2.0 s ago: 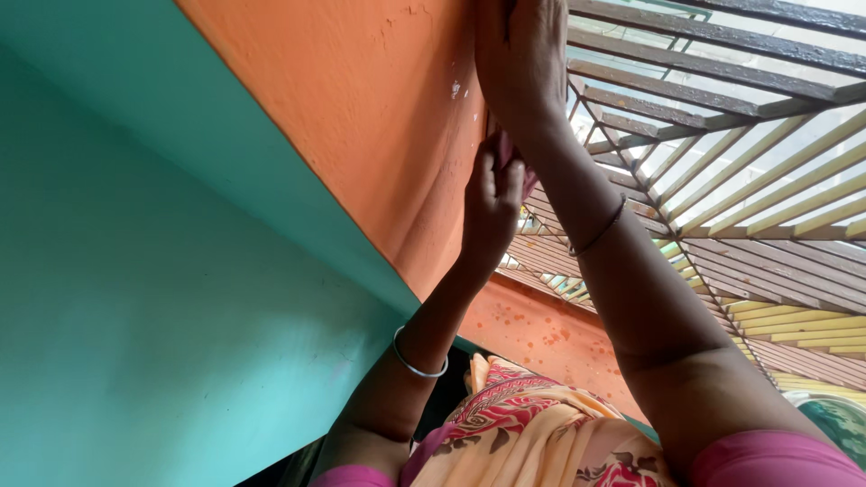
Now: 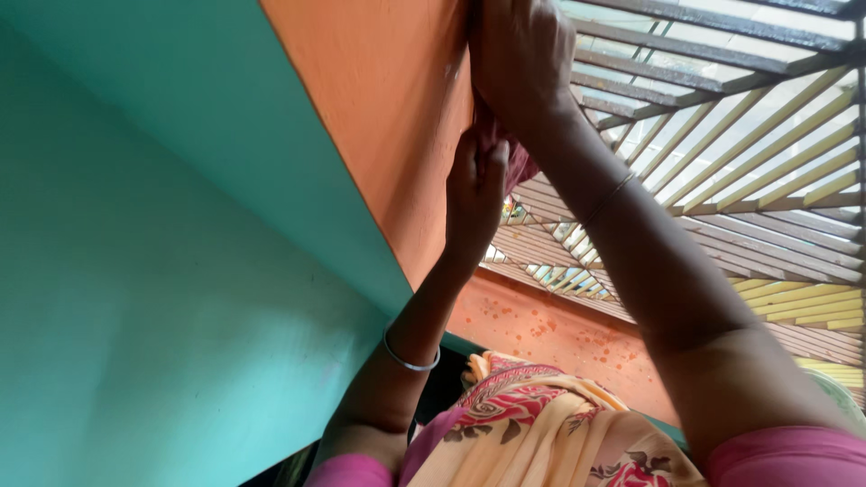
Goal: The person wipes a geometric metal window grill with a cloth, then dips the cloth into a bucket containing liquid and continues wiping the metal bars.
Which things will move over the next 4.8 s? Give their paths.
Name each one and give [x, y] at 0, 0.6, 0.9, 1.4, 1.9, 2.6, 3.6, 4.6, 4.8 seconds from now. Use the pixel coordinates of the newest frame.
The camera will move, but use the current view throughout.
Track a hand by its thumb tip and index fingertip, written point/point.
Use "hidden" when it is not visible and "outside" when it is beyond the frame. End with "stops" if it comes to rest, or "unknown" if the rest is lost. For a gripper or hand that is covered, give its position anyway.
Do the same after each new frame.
maroon cloth: [514, 156] [563, 43] [556, 82] [549, 117] [559, 73] [547, 81] [593, 125] [646, 100] [657, 151]
left hand: [499, 147]/[489, 131] [538, 109]/[539, 88] [543, 146]/[543, 130] [542, 145]/[547, 133] [557, 137]/[564, 125] [563, 142]/[568, 142] [569, 152]/[576, 142] [624, 136]/[629, 148] [633, 153]/[639, 143]
right hand: [494, 12]/outside outside outside [530, 2]/outside [556, 10]/[541, 12] outside [612, 82]/[605, 26] [681, 41]/outside [700, 64]/outside

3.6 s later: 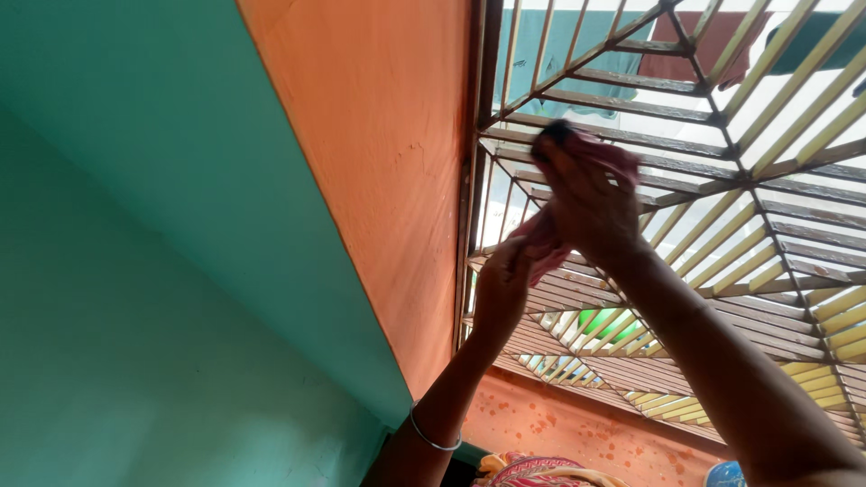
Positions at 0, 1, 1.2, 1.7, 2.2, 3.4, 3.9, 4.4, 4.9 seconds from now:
maroon cloth: [544, 227] [579, 208] [597, 245] [666, 240] [549, 157] [639, 315] [681, 354] [665, 359] [689, 336]
left hand: [528, 248]/[534, 240] [569, 235]/[577, 243] [579, 247]/[584, 238] [647, 275]/[647, 268] [548, 251]/[551, 244] [614, 310]/[615, 305] [679, 329]/[690, 334] [662, 343]/[658, 334] [653, 279]/[663, 258]
right hand: [552, 195]/[539, 159] [595, 167]/[580, 126] [614, 180]/[607, 132] [684, 194]/[694, 153] [539, 196]/[528, 167] [641, 266]/[636, 234] [709, 354]/[710, 311] [692, 375]/[680, 357] [740, 328]/[729, 312]

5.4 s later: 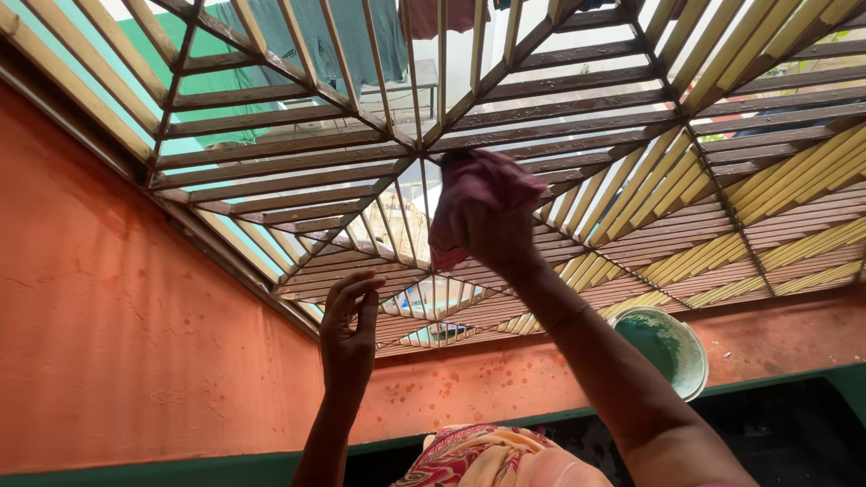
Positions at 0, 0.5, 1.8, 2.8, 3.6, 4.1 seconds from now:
maroon cloth: [484, 189] [493, 179] [588, 165] [527, 172] [601, 158] [631, 162]
left hand: [374, 295]/[383, 282] [399, 287]/[405, 276] [373, 298]/[379, 287] [421, 266]/[424, 247] [451, 137]/[461, 111] [464, 132]/[474, 111]
right hand: [455, 203]/[463, 186] [451, 186]/[455, 170] [647, 129]/[657, 130] [523, 155]/[531, 139] [528, 170]/[535, 153] [569, 155]/[571, 142]

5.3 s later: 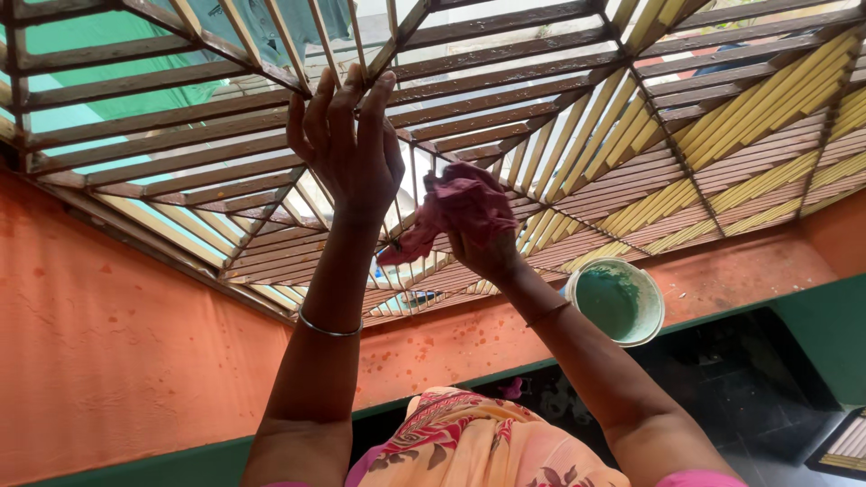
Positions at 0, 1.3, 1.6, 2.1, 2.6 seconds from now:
maroon cloth: [457, 206] [486, 179] [481, 186] [472, 205] [473, 189]
right hand: [438, 206]/[428, 186] [465, 201]/[469, 188] [464, 218]/[461, 193] [463, 216]/[453, 198] [467, 211]/[457, 197]

